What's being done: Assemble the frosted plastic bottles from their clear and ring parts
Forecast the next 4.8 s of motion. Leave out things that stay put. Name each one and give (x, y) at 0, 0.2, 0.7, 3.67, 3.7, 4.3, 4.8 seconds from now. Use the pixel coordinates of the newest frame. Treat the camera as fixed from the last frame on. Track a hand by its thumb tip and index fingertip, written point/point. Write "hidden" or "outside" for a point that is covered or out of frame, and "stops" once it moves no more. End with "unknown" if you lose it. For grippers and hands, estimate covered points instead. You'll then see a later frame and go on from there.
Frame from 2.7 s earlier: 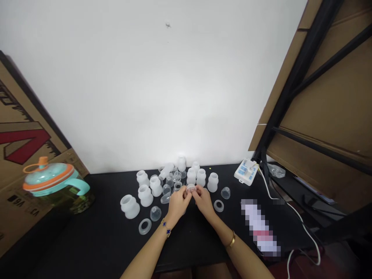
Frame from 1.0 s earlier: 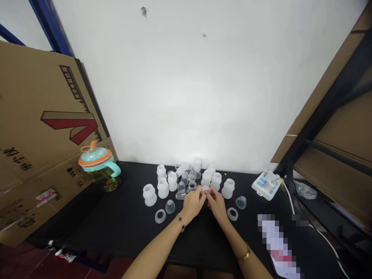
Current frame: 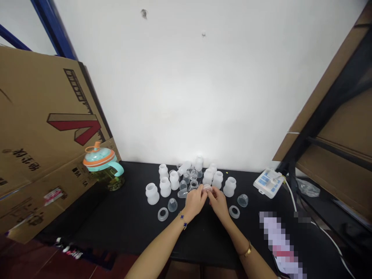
frosted collar ring with clear nipple: (207, 188) (207, 188) (207, 188) (208, 195) stops

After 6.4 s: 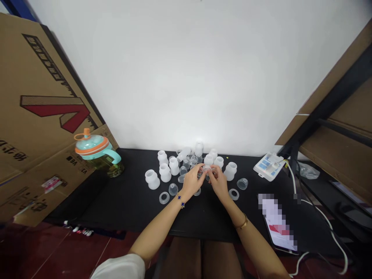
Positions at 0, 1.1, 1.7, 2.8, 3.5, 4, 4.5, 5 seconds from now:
left hand: (206, 171)/(205, 165) (203, 172)/(204, 171) (204, 172)/(204, 174) (204, 171)/(203, 172) stops
right hand: (208, 170)/(209, 168) (207, 172)/(205, 174) (206, 172)/(205, 175) (206, 172)/(203, 175) (206, 172)/(204, 174) stops

